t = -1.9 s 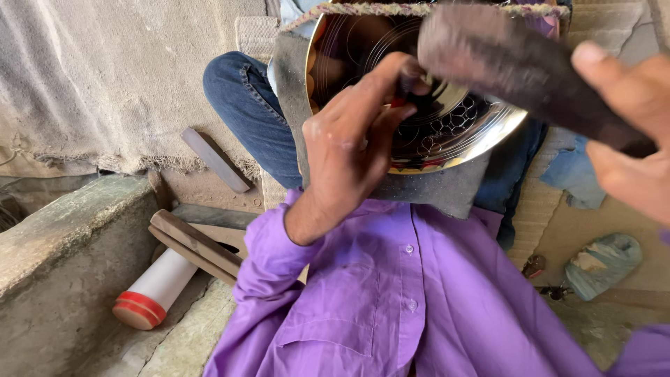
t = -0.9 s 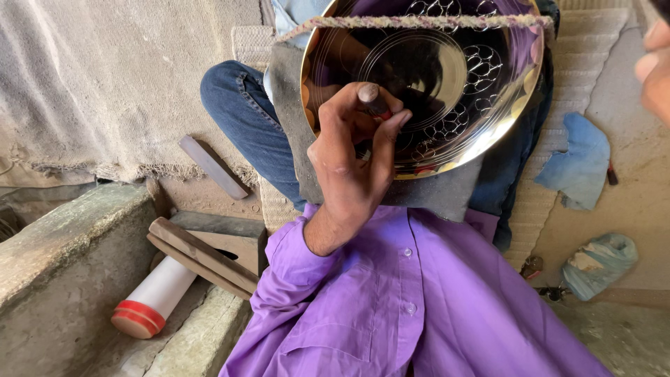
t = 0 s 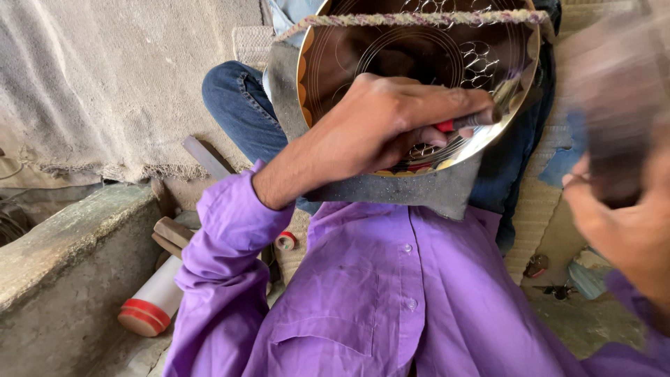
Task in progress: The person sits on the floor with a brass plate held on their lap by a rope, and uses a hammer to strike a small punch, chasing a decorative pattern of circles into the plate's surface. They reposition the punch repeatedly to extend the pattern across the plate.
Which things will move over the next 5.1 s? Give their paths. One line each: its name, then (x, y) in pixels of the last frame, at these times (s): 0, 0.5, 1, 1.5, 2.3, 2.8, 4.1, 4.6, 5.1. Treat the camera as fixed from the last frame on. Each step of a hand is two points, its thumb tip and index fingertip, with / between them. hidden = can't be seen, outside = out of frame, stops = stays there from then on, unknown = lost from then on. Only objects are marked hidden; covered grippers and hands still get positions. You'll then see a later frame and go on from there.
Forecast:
dark wooden mallet bar: (616, 120) (545, 149) (645, 171) (588, 93) (510, 69) (515, 51) (516, 185) (588, 126) (607, 222)
metal punch with red tape: (456, 123) (458, 139) (431, 106) (429, 109) (376, 109) (389, 104) (450, 170) (457, 88) (472, 111)
left hand: (439, 138)/(480, 94) (439, 152)/(494, 119) (421, 129)/(444, 75) (412, 130)/(442, 79) (391, 114)/(362, 80) (402, 116)/(381, 75) (433, 177)/(495, 169) (444, 118)/(486, 53) (448, 130)/(509, 88)
right hand: (579, 181)/(607, 153) (544, 187)/(588, 162) (596, 179)/(619, 170) (564, 158)/(606, 90) (577, 96)/(533, 39) (576, 94)/(598, 30) (513, 193)/(568, 193) (500, 167)/(561, 150) (562, 210)/outside

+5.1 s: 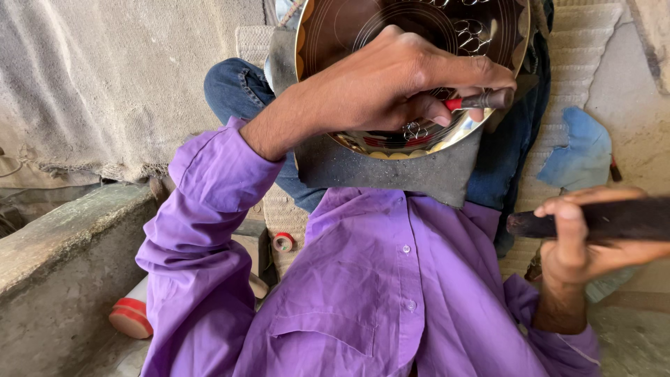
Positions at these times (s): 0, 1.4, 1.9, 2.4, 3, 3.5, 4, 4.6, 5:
dark wooden mallet bar: (607, 220) (542, 43) (665, 165) (561, 137) (544, 178) (611, 100) (529, 57) (651, 131) (597, 150)
metal punch with red tape: (469, 103) (408, 70) (437, 79) (470, 120) (465, 148) (454, 101) (402, 87) (451, 104) (462, 132)
left hand: (447, 123)/(505, 78) (419, 94)/(398, 37) (437, 102)/(440, 51) (444, 128)/(504, 97) (437, 159)/(510, 146) (430, 122)/(473, 69) (410, 105)/(400, 59) (443, 127)/(466, 77) (439, 147)/(493, 107)
right hand: (561, 209)/outside (579, 81)/(579, 45) (599, 123)/(606, 113) (555, 177)/(623, 141) (522, 197)/(594, 197) (558, 165)/(617, 102) (587, 110)/(585, 33) (611, 150)/(619, 142) (542, 192)/(604, 160)

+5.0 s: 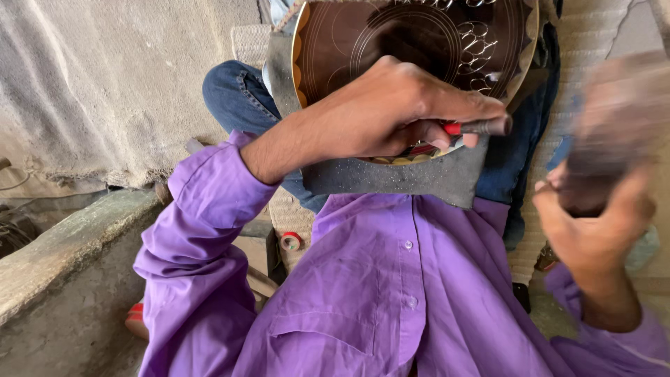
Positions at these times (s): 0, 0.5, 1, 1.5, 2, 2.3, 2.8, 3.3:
dark wooden mallet bar: (609, 138) (544, 207) (595, 236) (561, 168) (612, 193) (583, 129) (531, 55) (517, 12)
metal punch with red tape: (468, 128) (459, 169) (455, 174) (450, 94) (451, 121) (448, 121) (391, 93) (367, 100)
left hand: (444, 143)/(500, 102) (434, 175)/(493, 176) (434, 179)/(490, 180) (443, 129)/(487, 73) (430, 140)/(486, 90) (422, 141)/(482, 92) (393, 112)/(385, 70) (382, 111)/(353, 77)
right hand: (551, 182)/(617, 150) (514, 197)/(568, 207) (520, 192)/(575, 202) (515, 185)/(592, 169) (559, 185)/(660, 164) (547, 171)/(606, 133) (600, 108)/(583, 25) (603, 86)/(552, 10)

